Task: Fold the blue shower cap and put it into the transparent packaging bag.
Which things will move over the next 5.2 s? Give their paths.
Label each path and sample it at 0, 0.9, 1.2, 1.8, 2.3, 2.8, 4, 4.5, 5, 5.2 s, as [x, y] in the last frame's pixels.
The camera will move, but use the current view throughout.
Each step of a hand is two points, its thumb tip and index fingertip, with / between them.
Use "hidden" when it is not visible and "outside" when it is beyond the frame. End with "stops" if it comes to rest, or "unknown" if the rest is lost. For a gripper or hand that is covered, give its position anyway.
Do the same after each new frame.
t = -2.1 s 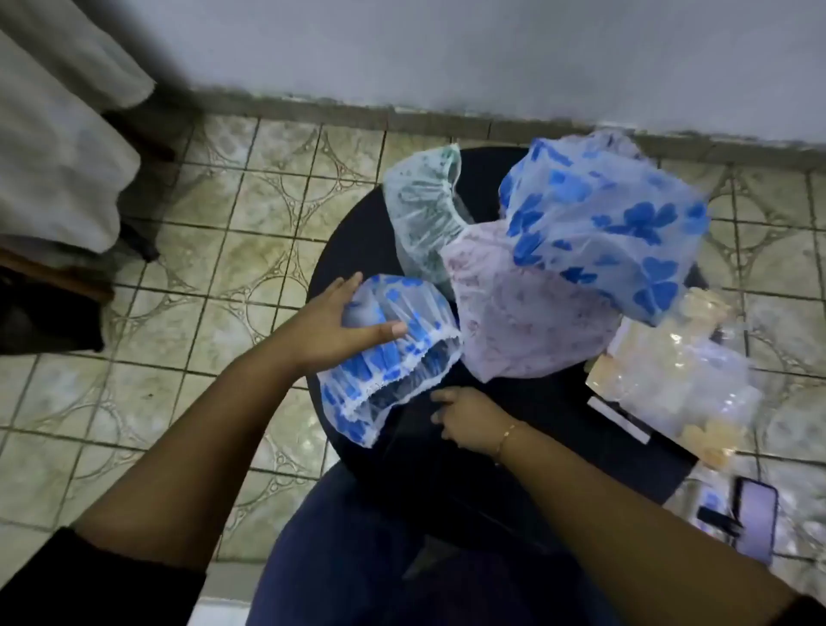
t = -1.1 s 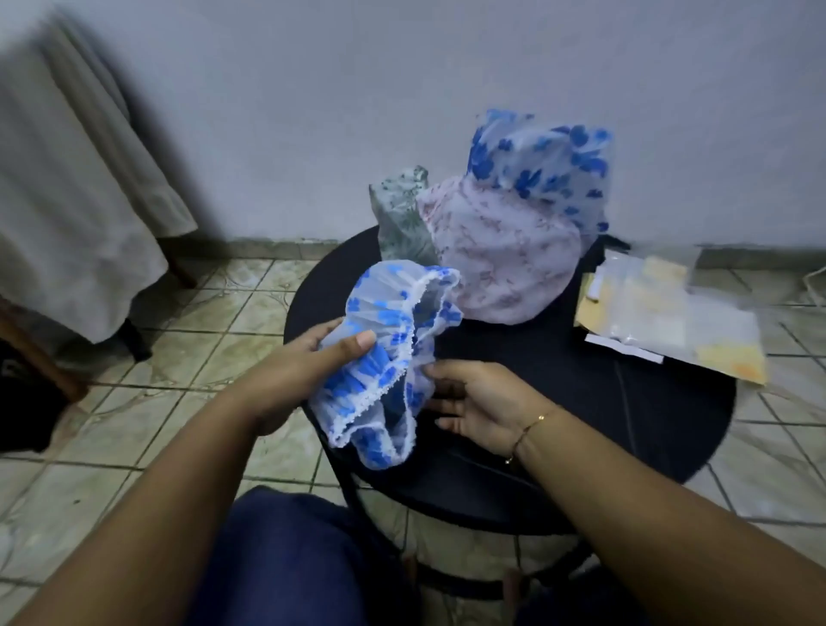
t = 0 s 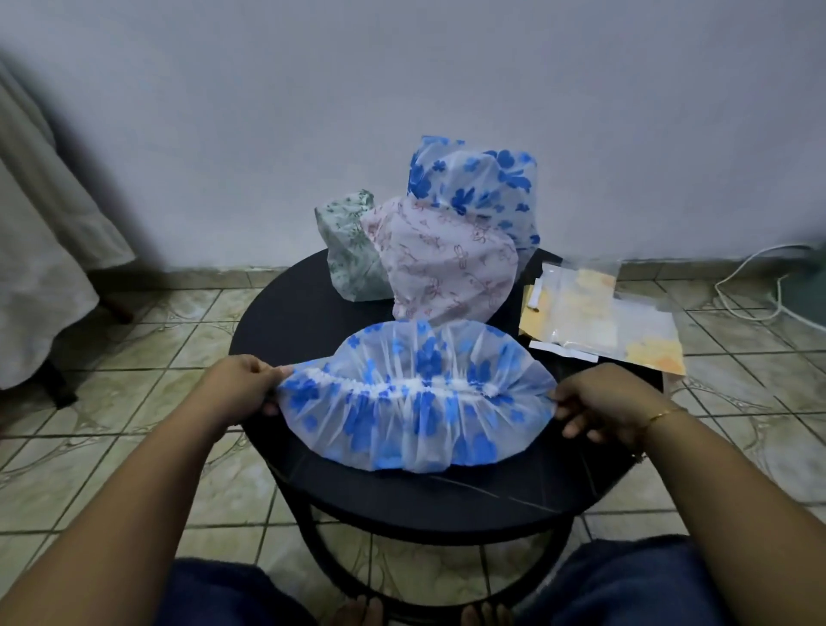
blue floral shower cap: [416, 396] [416, 436] [416, 448] [397, 433] [388, 430] [384, 424] [385, 442] [419, 462] [419, 426] [415, 425]
left hand: [292, 366]/[277, 390] [363, 341]/[355, 375] [379, 397]/[363, 394] [324, 403]/[317, 404] [313, 399]/[282, 438] [306, 405]/[285, 438] [300, 372]/[294, 401] [327, 348]/[323, 407] [306, 382]/[289, 413] [294, 384]/[281, 413]
right hand: [553, 398]/[555, 413] [500, 406]/[522, 451] [493, 425]/[507, 448] [486, 397]/[496, 434] [480, 412]/[498, 448] [468, 405]/[479, 441] [477, 419]/[487, 404] [499, 396]/[497, 402] [525, 397]/[537, 387] [524, 381]/[533, 378]

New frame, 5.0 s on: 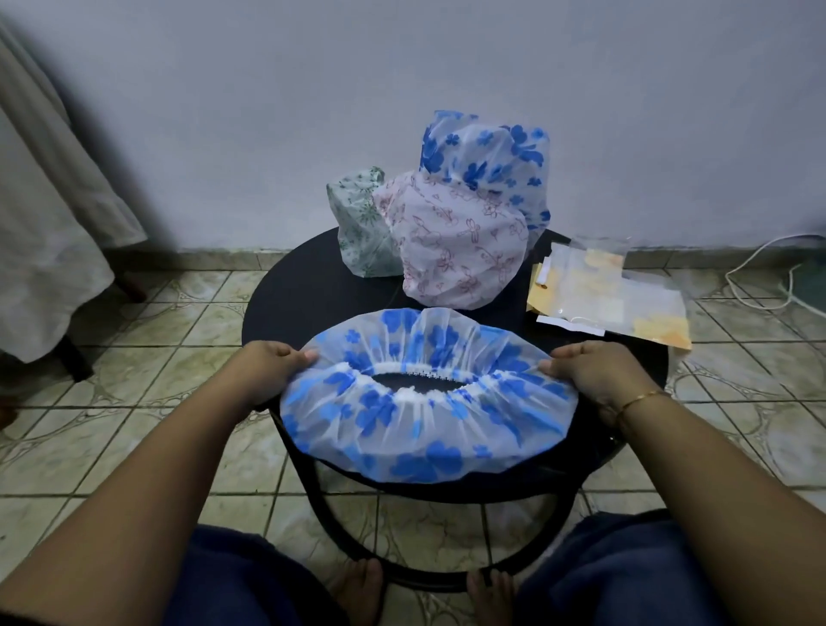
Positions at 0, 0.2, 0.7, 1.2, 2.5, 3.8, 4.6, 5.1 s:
blue floral shower cap: [427, 394] [423, 393] [396, 397] [413, 408] [445, 420] [446, 468] [444, 459] [449, 457]
left hand: [319, 349]/[302, 379] [307, 351]/[294, 379] [299, 365]/[310, 356] [334, 340]/[320, 373] [358, 347]/[334, 328] [396, 346]/[381, 363] [361, 307]/[366, 326] [387, 318]/[375, 349]
right hand: [531, 368]/[543, 359] [531, 353]/[540, 350] [512, 376]/[515, 383] [499, 391]/[516, 403] [534, 360]/[547, 381] [498, 344]/[509, 362] [494, 315]/[498, 344] [506, 325]/[513, 346]

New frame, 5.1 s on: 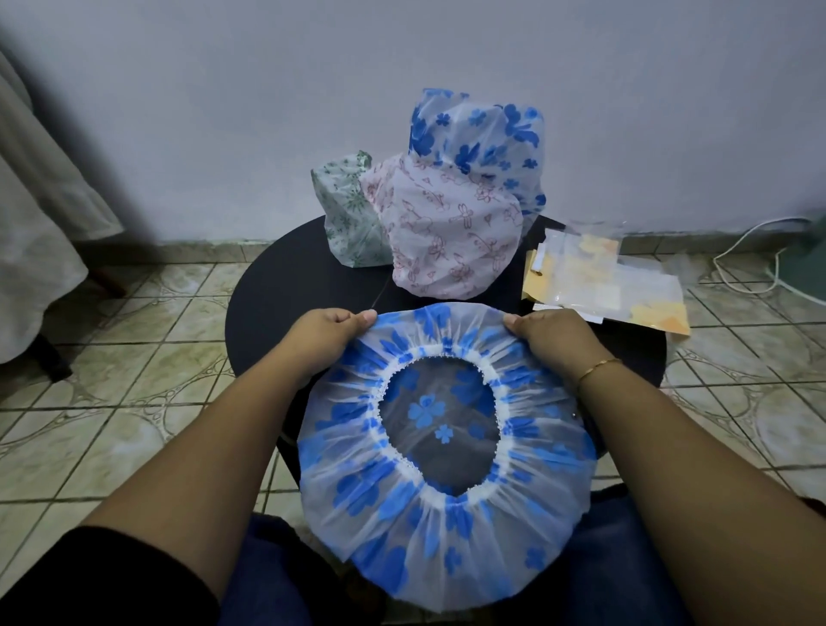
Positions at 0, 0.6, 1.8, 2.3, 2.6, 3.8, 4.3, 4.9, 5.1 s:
blue floral shower cap: [445, 452] [427, 417] [424, 388] [430, 371] [421, 374] [440, 403] [444, 402] [450, 413] [450, 413]
left hand: [378, 309]/[366, 342] [355, 294]/[359, 322] [320, 316]/[304, 371] [329, 323]/[304, 344] [316, 331]/[295, 354] [334, 359]/[338, 334] [350, 372]/[350, 346] [323, 340]/[322, 320] [287, 369]/[327, 342]
right hand: [502, 314]/[509, 336] [508, 298]/[523, 339] [526, 329]/[536, 327] [553, 335]/[562, 368] [543, 324]/[556, 367] [544, 380]/[565, 319] [553, 374]/[546, 348] [575, 352]/[570, 327] [597, 375]/[566, 354]

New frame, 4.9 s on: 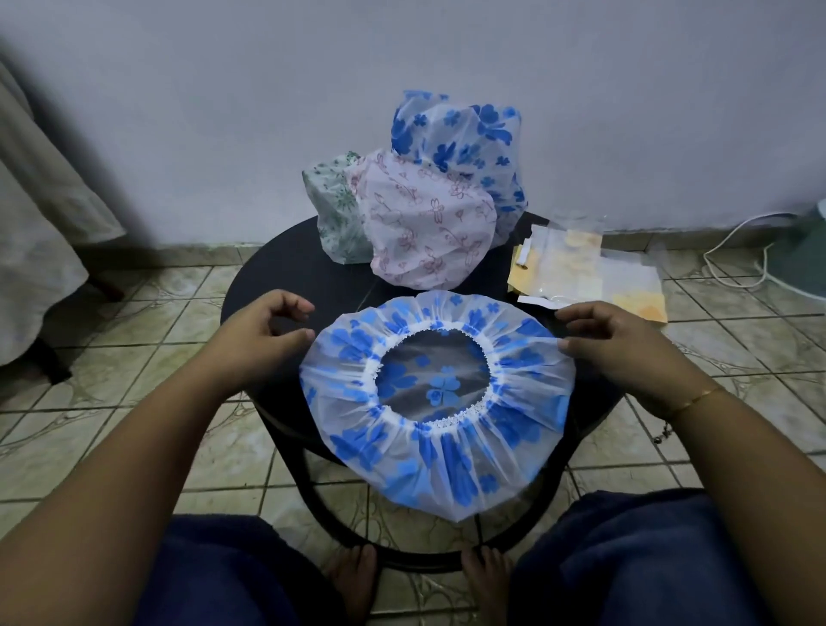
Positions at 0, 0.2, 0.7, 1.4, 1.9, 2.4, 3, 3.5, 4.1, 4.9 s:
blue floral shower cap: [438, 400] [437, 400] [443, 393] [441, 341] [440, 343] [442, 335] [445, 339] [441, 349] [432, 352] [424, 404]
left hand: [314, 332]/[313, 313] [279, 360]/[317, 333] [327, 425]/[359, 390] [338, 330]/[296, 369] [352, 335]/[319, 364] [409, 316]/[399, 316] [433, 349]/[413, 312] [454, 350]/[459, 313] [431, 353]/[407, 313] [433, 369]/[436, 331]
right hand: [555, 339]/[550, 316] [576, 360]/[546, 341] [568, 417]/[527, 377] [545, 335]/[564, 373] [541, 322]/[554, 352] [495, 305]/[502, 316] [477, 349]/[507, 306] [452, 337]/[457, 303] [455, 345]/[466, 314] [444, 340]/[464, 310]

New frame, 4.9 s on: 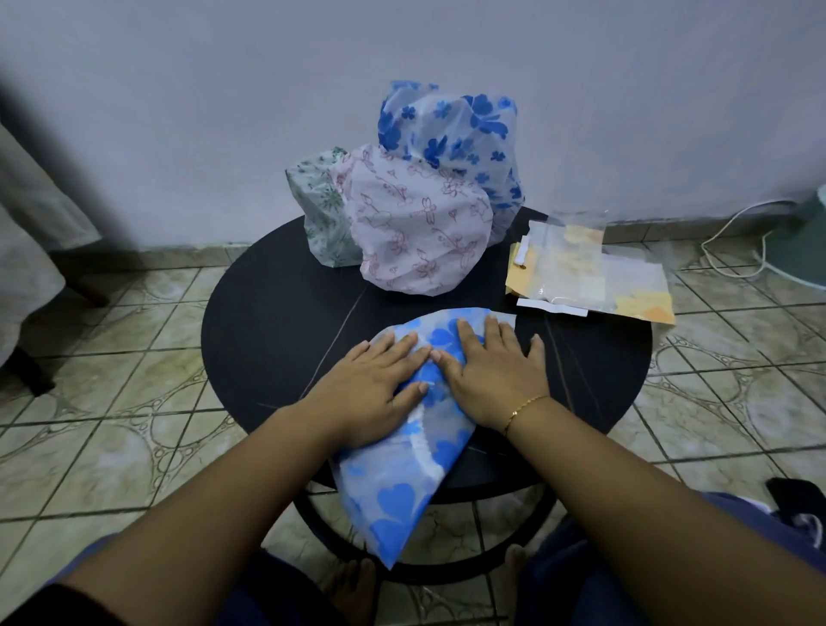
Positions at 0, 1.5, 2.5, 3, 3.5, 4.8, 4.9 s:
blue floral shower cap: [419, 416] [426, 396] [433, 390] [432, 387] [433, 385] [435, 359] [436, 357]
left hand: [429, 381]/[431, 339] [410, 418]/[429, 405] [458, 470]/[424, 473] [451, 461]/[421, 458] [434, 455]/[443, 447] [443, 406]/[440, 396] [443, 409]/[449, 410]
right hand: [439, 348]/[460, 314] [488, 514]/[459, 465] [482, 453]/[489, 429] [475, 492]/[482, 452] [490, 455]/[480, 448] [499, 434]/[475, 420] [495, 443]/[474, 421]

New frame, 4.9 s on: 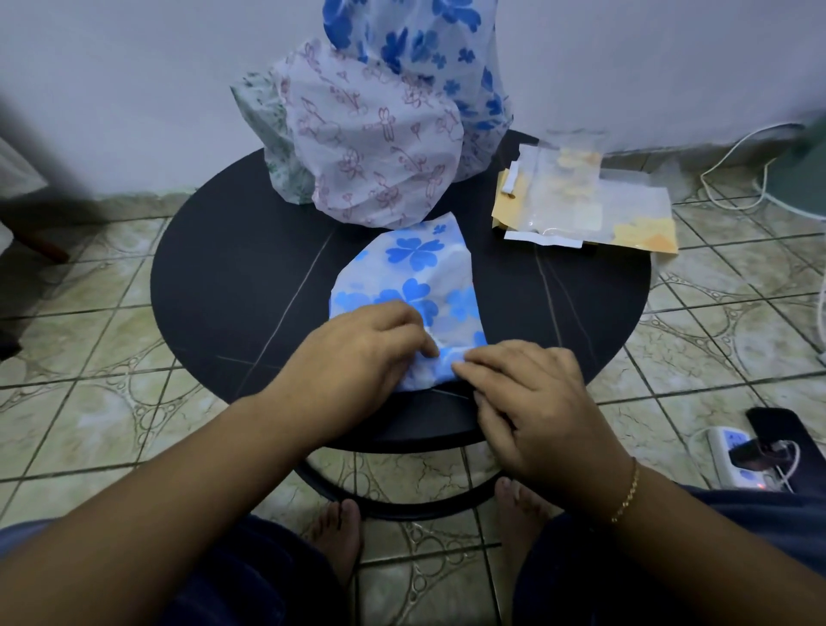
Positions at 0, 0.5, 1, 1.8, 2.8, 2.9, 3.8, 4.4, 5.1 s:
blue floral shower cap: [412, 297] [413, 293] [415, 293] [413, 284] [433, 301] [434, 301] [438, 298] [438, 301] [431, 298]
left hand: [420, 353]/[429, 354] [433, 362]/[432, 365] [432, 340]/[425, 329] [436, 336]/[428, 325] [431, 316]/[409, 331] [431, 316]/[408, 330] [438, 347]/[433, 318] [428, 297]/[382, 321] [421, 296]/[421, 292]
right hand: [478, 387]/[456, 364] [468, 382]/[461, 345] [460, 325]/[465, 313] [466, 325]/[453, 309] [476, 318]/[492, 331] [477, 320]/[489, 305] [477, 321]/[467, 323] [470, 293]/[506, 323] [459, 334]/[445, 319]

